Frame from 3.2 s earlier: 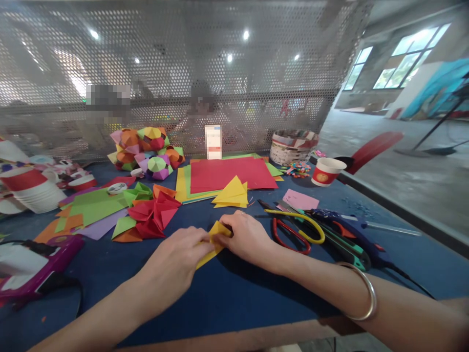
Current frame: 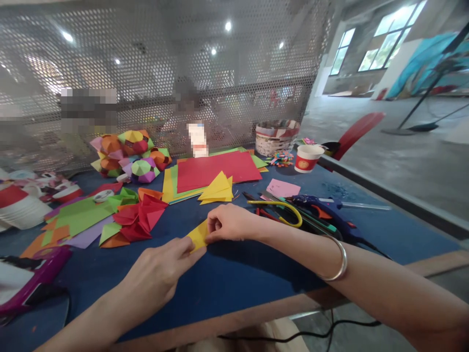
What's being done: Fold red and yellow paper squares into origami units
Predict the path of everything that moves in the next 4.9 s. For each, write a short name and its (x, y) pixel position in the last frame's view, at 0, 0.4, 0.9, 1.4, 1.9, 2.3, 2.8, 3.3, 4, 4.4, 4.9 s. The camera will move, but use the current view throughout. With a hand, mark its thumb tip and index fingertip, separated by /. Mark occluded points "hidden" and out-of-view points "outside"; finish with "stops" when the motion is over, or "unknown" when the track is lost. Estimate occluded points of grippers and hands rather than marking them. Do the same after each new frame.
yellow origami paper square: (196, 238) (196, 240) (192, 244) (197, 237) (194, 242) (191, 244) (191, 248) (177, 233) (175, 221) (173, 220) (185, 240)
left hand: (171, 264)/(205, 251) (162, 263)/(199, 258) (145, 279)/(187, 274) (172, 255)/(206, 253) (162, 267)/(191, 272) (143, 270)/(177, 279) (182, 218)/(194, 210) (181, 221)/(197, 207) (177, 228)/(185, 211) (179, 222)/(185, 213) (183, 238)/(186, 217)
right hand: (205, 245)/(212, 238) (205, 244)/(212, 238) (207, 244)/(211, 236) (206, 244)/(211, 237) (205, 244)/(211, 237) (206, 241)/(208, 234) (197, 254)/(189, 235) (192, 231)/(186, 238) (189, 234)/(176, 231) (191, 231)/(190, 237) (200, 251)/(202, 259)

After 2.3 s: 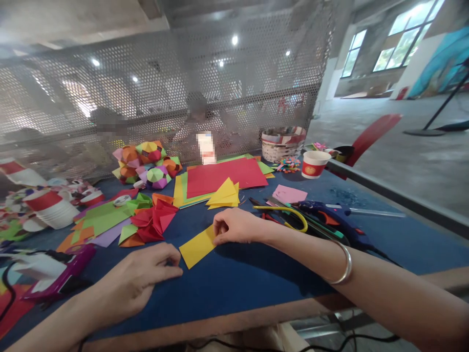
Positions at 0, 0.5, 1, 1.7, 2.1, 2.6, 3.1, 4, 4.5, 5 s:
yellow origami paper square: (200, 245) (200, 250) (188, 234) (186, 223) (184, 222) (195, 242) (196, 237) stops
left hand: (158, 266)/(187, 277) (192, 220)/(202, 213) (191, 222)/(206, 211) (187, 229)/(195, 214) (189, 224)/(194, 217) (193, 240)/(195, 221) (185, 261)/(199, 266) (178, 267)/(195, 275) unknown
right hand: (214, 244)/(216, 237) (205, 256)/(198, 237) (201, 233)/(196, 239) (198, 235)/(186, 232) (200, 233)/(199, 238) (208, 252)/(210, 260) (206, 253)/(211, 254) (205, 246)/(212, 246) (207, 246)/(212, 245) (203, 254)/(211, 241)

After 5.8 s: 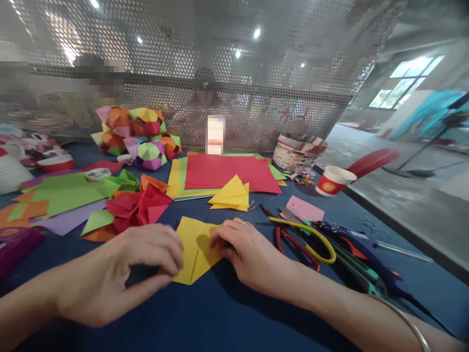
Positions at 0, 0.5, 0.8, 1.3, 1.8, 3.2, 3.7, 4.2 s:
left hand: (161, 265)/(181, 277) (179, 261)/(185, 276) (192, 256)/(191, 268) (194, 260)/(189, 265) (189, 261)/(188, 264) (178, 242)/(163, 246) (175, 287)/(194, 287) (174, 290)/(196, 285)
right hand: (227, 250)/(213, 250) (224, 270)/(193, 285) (229, 277)/(199, 299) (223, 281)/(198, 301) (218, 278)/(189, 286) (211, 288)/(189, 295) (217, 261)/(203, 277) (206, 252)/(217, 256)

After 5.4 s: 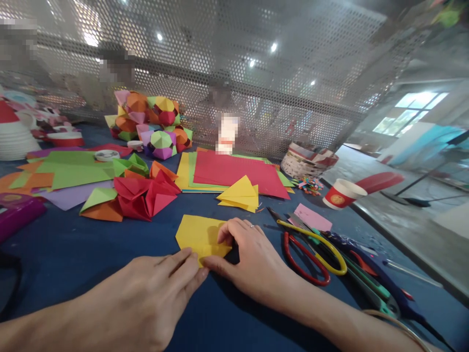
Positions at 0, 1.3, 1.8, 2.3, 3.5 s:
yellow origami paper square: (203, 240) (207, 229) (207, 247) (203, 246) (204, 242)
left hand: (180, 294)/(210, 278) (161, 268)/(206, 256) (167, 288)/(193, 287) (175, 299)/(196, 301) (182, 303)/(206, 289)
right hand: (206, 256)/(220, 246) (231, 235)/(217, 229) (227, 273)/(225, 283) (208, 255)/(218, 256) (202, 257)/(216, 236)

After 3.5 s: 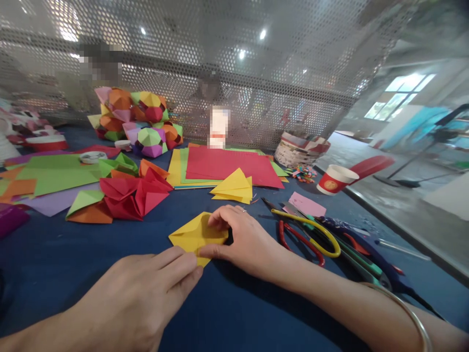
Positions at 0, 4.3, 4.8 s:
yellow origami paper square: (198, 238) (200, 250) (204, 253)
right hand: (197, 252)/(210, 231) (204, 261)/(212, 259) (209, 267)/(219, 241)

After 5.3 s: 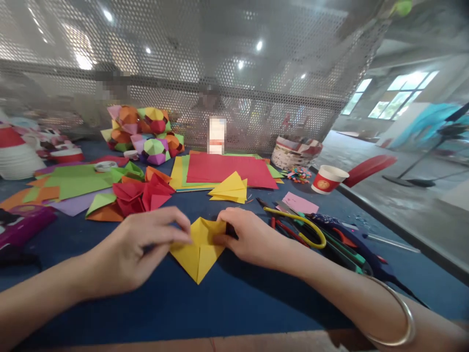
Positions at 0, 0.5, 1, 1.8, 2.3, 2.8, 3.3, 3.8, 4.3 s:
yellow origami paper square: (199, 247) (194, 225) (181, 199) (198, 195) (199, 197) (195, 192) (197, 192) (200, 192) (202, 185)
left hand: (174, 230)/(192, 238) (209, 220)/(208, 209) (189, 179)/(188, 182) (199, 214)/(193, 199) (201, 207)/(190, 201) (198, 201)/(187, 196) (195, 197)/(185, 175) (202, 216)/(194, 185) (192, 196)/(183, 167)
right hand: (217, 239)/(221, 235) (205, 204)/(207, 206) (180, 199)/(198, 209) (205, 189)/(212, 196) (199, 188)/(213, 197) (204, 176)/(211, 197) (203, 183)/(217, 203) (202, 191)/(219, 204) (205, 192)/(208, 199)

